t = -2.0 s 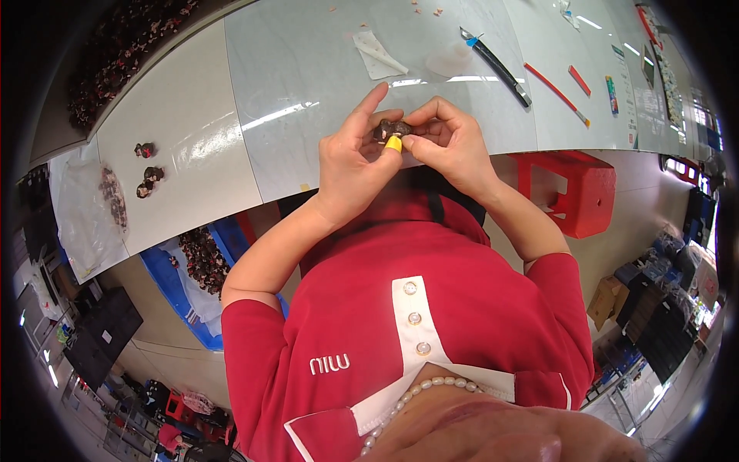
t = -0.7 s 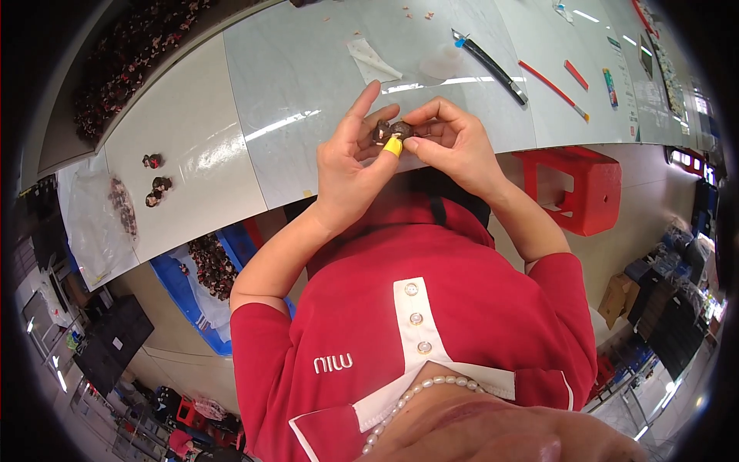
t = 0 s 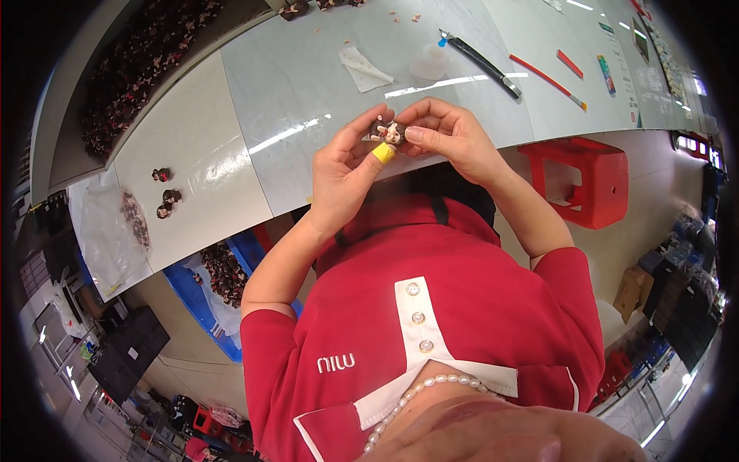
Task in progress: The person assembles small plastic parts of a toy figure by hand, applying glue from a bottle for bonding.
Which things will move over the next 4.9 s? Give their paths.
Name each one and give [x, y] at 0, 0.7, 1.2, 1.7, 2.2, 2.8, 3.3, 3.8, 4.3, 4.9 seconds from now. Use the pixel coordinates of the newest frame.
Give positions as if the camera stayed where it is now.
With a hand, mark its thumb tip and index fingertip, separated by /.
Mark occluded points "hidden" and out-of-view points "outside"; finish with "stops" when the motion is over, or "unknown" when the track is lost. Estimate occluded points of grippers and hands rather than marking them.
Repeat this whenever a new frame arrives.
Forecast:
brown monkey figurine with red bib: [390, 133] [390, 130] [389, 130] [390, 129] [387, 132] [386, 135] [388, 140] [385, 140] [383, 146] [369, 143]
left hand: [387, 146]/[382, 109] [387, 145]/[380, 123] [388, 148]/[379, 123] [386, 150]/[380, 124] [382, 159]/[368, 119] [381, 160]/[364, 120] [373, 150]/[377, 122] [387, 158]/[385, 122] [396, 167]/[379, 116] [383, 162]/[366, 116]
right hand: [413, 129]/[401, 124] [409, 111]/[390, 118] [407, 112]/[386, 122] [409, 108]/[388, 123] [405, 110]/[386, 120] [404, 118]/[384, 116] [403, 120]/[392, 117] [396, 120]/[387, 110] [388, 123]/[388, 113] [431, 90]/[461, 56]

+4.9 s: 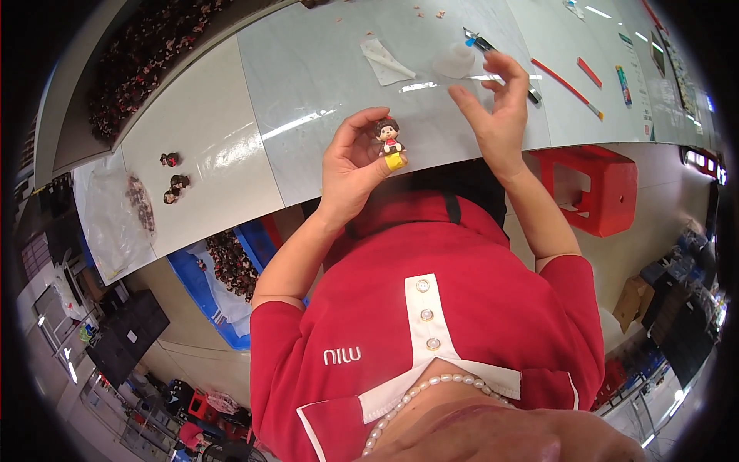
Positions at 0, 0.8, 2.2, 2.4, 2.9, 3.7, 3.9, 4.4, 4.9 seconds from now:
brown monkey figurine with red bib: [389, 137] [392, 137] [395, 137] [394, 135] [388, 132] [423, 172] [420, 180] stops
white glue bottle with blue nozzle: [454, 61] [472, 128] [470, 139] [450, 139] [474, 83] [472, 68] stops
left hand: [402, 158]/[387, 110] [404, 156]/[389, 110] [396, 154]/[389, 114] [396, 151]/[387, 112] [400, 151]/[383, 105] [416, 193]/[433, 152] [405, 191]/[432, 160] [403, 193]/[436, 174] [404, 194]/[435, 175]
right hand: [454, 88]/[486, 57] [469, 142]/[467, 111] [475, 151]/[467, 122] [476, 143]/[471, 132] [468, 104]/[469, 80] [431, 187]/[431, 160] [426, 194]/[432, 172] [422, 198]/[432, 179] [424, 198]/[431, 180]

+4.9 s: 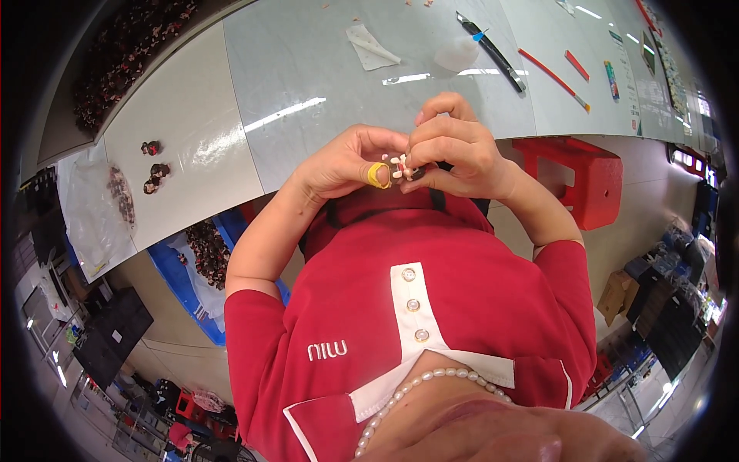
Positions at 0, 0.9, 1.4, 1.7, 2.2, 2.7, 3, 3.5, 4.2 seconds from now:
brown monkey figurine with red bib: [402, 167] [401, 171] [398, 175] [400, 174] [404, 163] [369, 126] [329, 126] [306, 135] [267, 135]
left hand: [386, 177]/[418, 159] [385, 185]/[416, 160] [384, 189]/[415, 163] [388, 188]/[417, 160] [391, 181]/[416, 141] [378, 150]/[374, 102] [337, 144]/[330, 103] [313, 157]/[306, 110] [289, 149]/[267, 111]
right hand: [406, 182]/[414, 163] [406, 187]/[413, 169] [403, 189]/[410, 173] [405, 189]/[412, 173] [404, 172]/[412, 150] [403, 150]/[397, 114] [454, 263]/[465, 262] [527, 446]/[548, 420] [636, 399]/[673, 399]

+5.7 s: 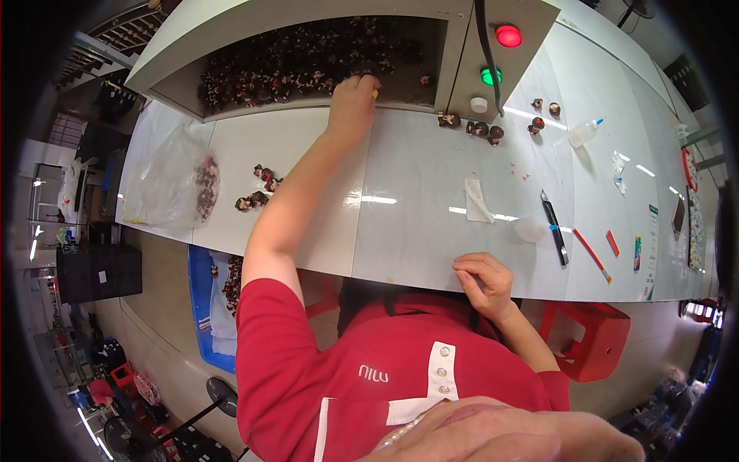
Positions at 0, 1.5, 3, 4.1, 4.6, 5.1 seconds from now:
left hand: [368, 96]/[375, 84] [454, 281]/[455, 244] [456, 273]/[464, 240] [455, 272]/[462, 240] [460, 282]/[467, 237] [458, 283]/[466, 259]
right hand: [462, 271]/[459, 266] [469, 276]/[474, 251] [472, 253]/[467, 255] [476, 258]/[474, 244] [469, 272]/[473, 258] [466, 275]/[468, 256]

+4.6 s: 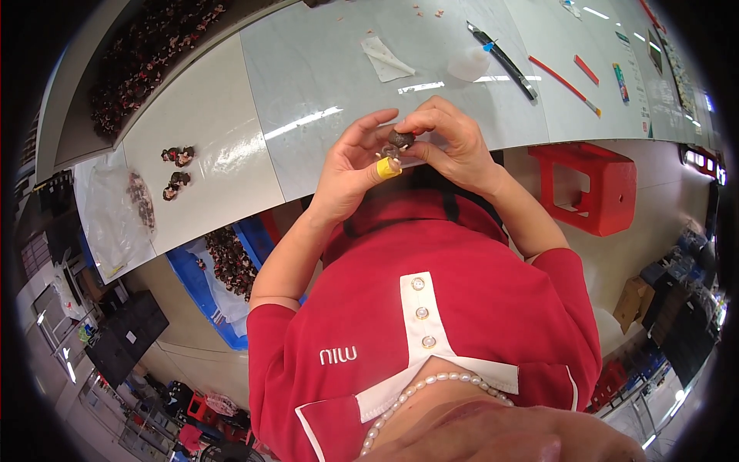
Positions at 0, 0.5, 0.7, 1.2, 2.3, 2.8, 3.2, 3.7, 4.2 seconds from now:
brown monkey figurine with red bib: [396, 144] [396, 148] [395, 148] [396, 143] [389, 140] [377, 125] [378, 129] [384, 137] [389, 138]
white glue bottle with blue nozzle: [469, 64] [469, 64] [469, 64] [469, 64] [469, 64] [469, 64] [468, 63] [469, 142] [468, 141]
left hand: [399, 162]/[390, 108] [399, 165]/[400, 134] [396, 164]/[397, 136] [400, 158]/[401, 122] [385, 154]/[394, 126] [371, 138]/[387, 107] [387, 151]/[384, 105] [404, 160]/[389, 115] [406, 159]/[390, 116]
right hand: [411, 147]/[403, 128] [412, 152]/[397, 129] [409, 153]/[396, 127] [410, 146]/[396, 121] [403, 147]/[391, 120] [471, 99]/[512, 70] [452, 75]/[463, 51] [463, 159]/[467, 126] [464, 155]/[467, 126]

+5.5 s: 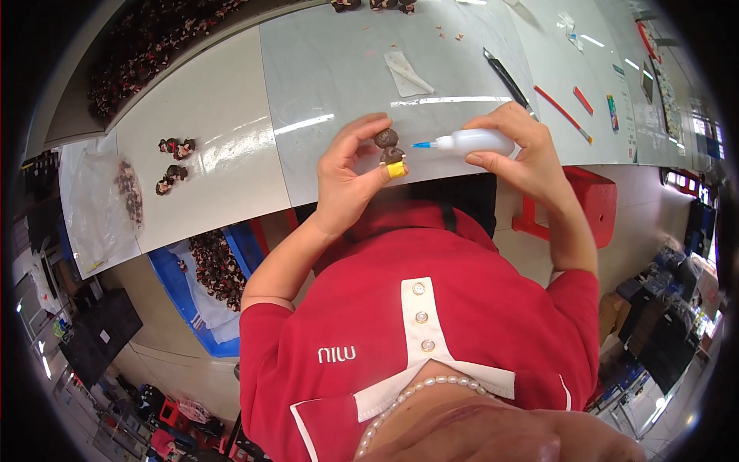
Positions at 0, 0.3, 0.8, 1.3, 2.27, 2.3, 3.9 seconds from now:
brown monkey figurine with red bib: [389, 146] [408, 143] [424, 162] [417, 190] [426, 192] stops
white glue bottle with blue nozzle: [477, 143] [472, 88] stops
left hand: [399, 167]/[385, 122] [419, 165]/[406, 116] [403, 163]/[437, 143] [390, 175]/[434, 172] [409, 178]/[447, 176] stops
right hand: [476, 157]/[477, 131] [465, 99]/[470, 80] [441, 183]/[464, 147] [428, 199]/[435, 190] [448, 194]/[448, 198] [449, 194]/[447, 198] [444, 198]/[443, 199]

